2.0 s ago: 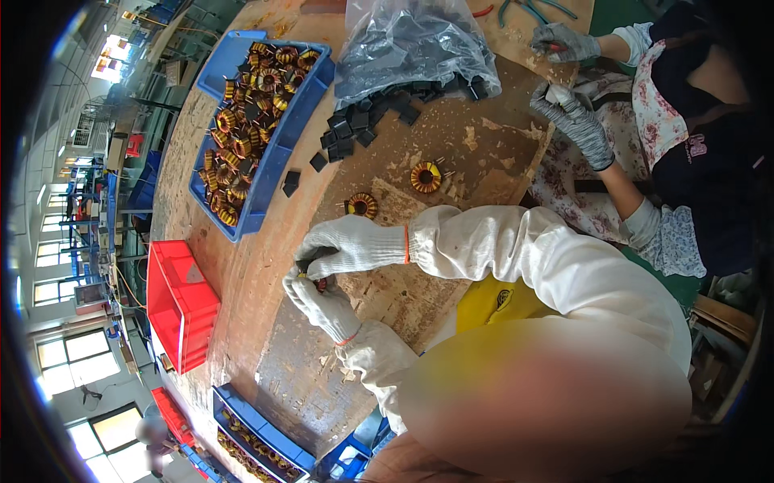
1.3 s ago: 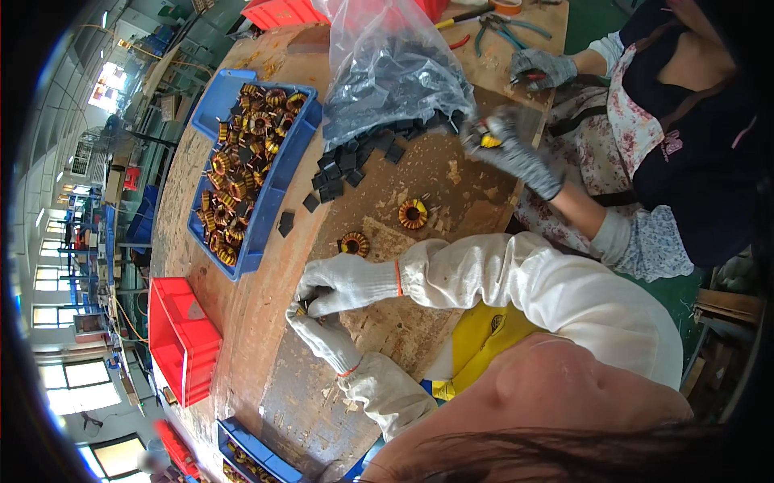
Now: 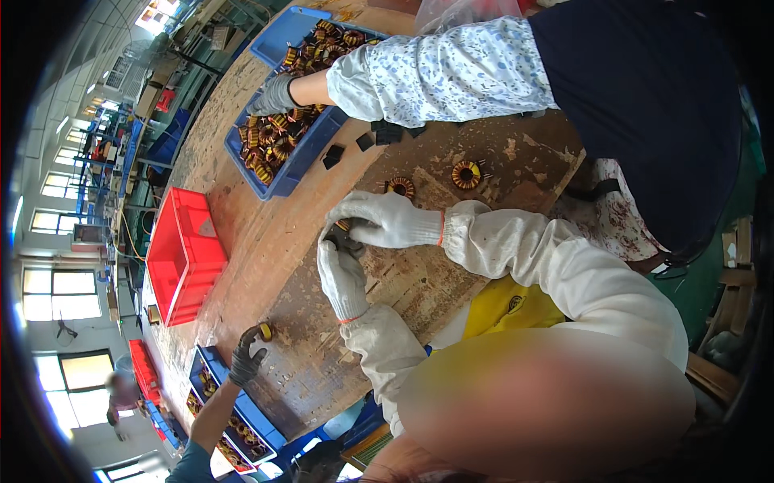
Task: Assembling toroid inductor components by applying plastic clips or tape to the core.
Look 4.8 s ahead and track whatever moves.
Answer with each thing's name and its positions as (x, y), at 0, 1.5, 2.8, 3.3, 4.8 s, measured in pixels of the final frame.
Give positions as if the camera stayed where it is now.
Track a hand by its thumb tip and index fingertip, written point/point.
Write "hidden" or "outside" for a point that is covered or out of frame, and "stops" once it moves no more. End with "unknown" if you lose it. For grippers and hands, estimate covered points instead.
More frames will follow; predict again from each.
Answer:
copper-wound yellow toroid with black base: (342, 228) (329, 221) (436, 171) (399, 191) (399, 191)
copper-wound yellow toroid: (265, 331) (265, 331) (265, 331) (265, 331) (349, 244)
left hand: (321, 244)/(335, 224) (333, 236)/(321, 227) (444, 173)/(431, 167) (335, 258)/(320, 249) (363, 236)/(353, 222)
right hand: (353, 235)/(336, 218) (342, 234)/(341, 219) (372, 285)/(348, 280) (363, 276)/(349, 278) (409, 132)/(402, 117)

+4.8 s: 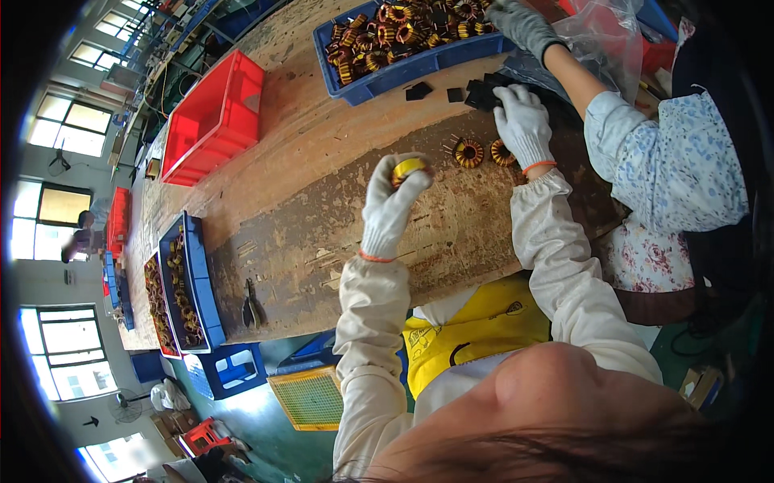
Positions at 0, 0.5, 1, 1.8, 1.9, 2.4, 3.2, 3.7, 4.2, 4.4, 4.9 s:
copper-wound yellow toroid: (410, 173) (414, 170) (400, 172) (404, 169) (403, 169) (400, 172) (400, 169) (406, 173) (392, 166) stops
left hand: (424, 174)/(417, 158) (425, 168)/(419, 162) (406, 171)/(398, 163) (406, 164)/(405, 153) (407, 165)/(405, 155) (403, 166)/(403, 156) (399, 165)/(405, 156) (406, 170)/(410, 159) (399, 170)/(390, 159) (388, 169)/(388, 159) (382, 172)/(397, 159)
right hand: (498, 110)/(499, 94) (427, 67)/(405, 78) (387, 87)/(378, 86) (434, 149)/(426, 136) (429, 148)/(425, 135) (423, 155)/(421, 138) (428, 160)/(423, 140) (428, 154)/(426, 132) (432, 138)/(419, 140) (431, 136)/(417, 138) (416, 159)/(413, 135)

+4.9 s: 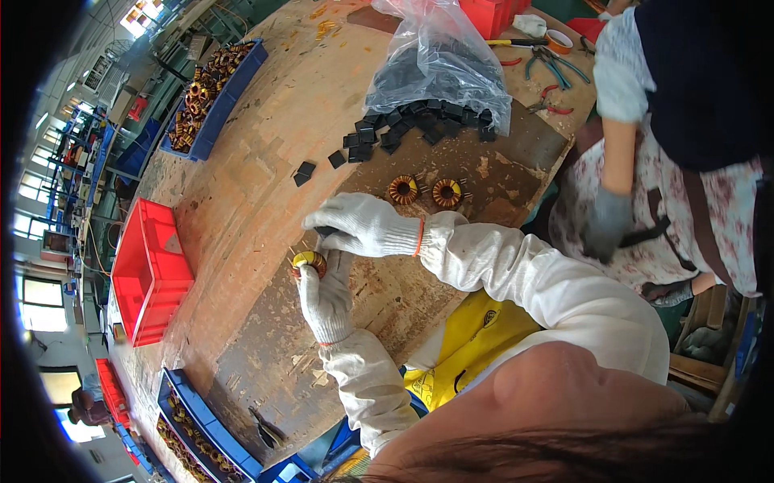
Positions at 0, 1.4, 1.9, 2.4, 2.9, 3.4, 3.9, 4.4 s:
copper-wound yellow toroid: (308, 264) (302, 259) (307, 256) (330, 317) (333, 328) (331, 339) (337, 333) (341, 327)
black square plastic base plate: (325, 229) (321, 222) (322, 223) (340, 292) (339, 305) (338, 318) (343, 312) (344, 306)
left hand: (303, 269)/(311, 248) (310, 260)/(296, 249) (313, 254)/(303, 246) (346, 311)/(328, 313) (350, 318)/(330, 325) (346, 325)/(328, 329) (349, 323)/(328, 328) (353, 317)/(327, 326)
right hand: (326, 242)/(311, 222) (328, 216)/(311, 220) (330, 218)/(315, 218) (345, 293)/(332, 286) (348, 298)/(336, 293) (342, 313)/(330, 310) (348, 309)/(333, 307) (355, 305)/(334, 304)

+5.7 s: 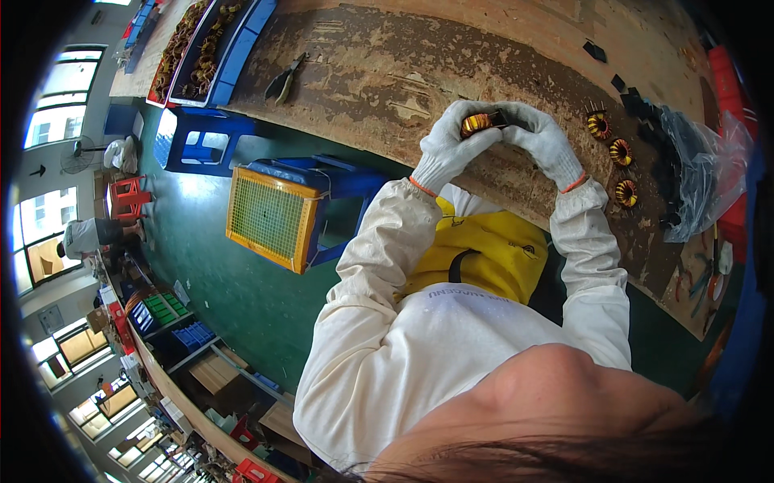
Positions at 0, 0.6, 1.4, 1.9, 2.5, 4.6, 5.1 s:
left hand: (494, 134)/(485, 112) (493, 129)/(484, 113) (491, 128)/(483, 114) (487, 126)/(482, 109) (481, 120)/(473, 90) (514, 128)/(497, 99) (515, 123)/(498, 94)

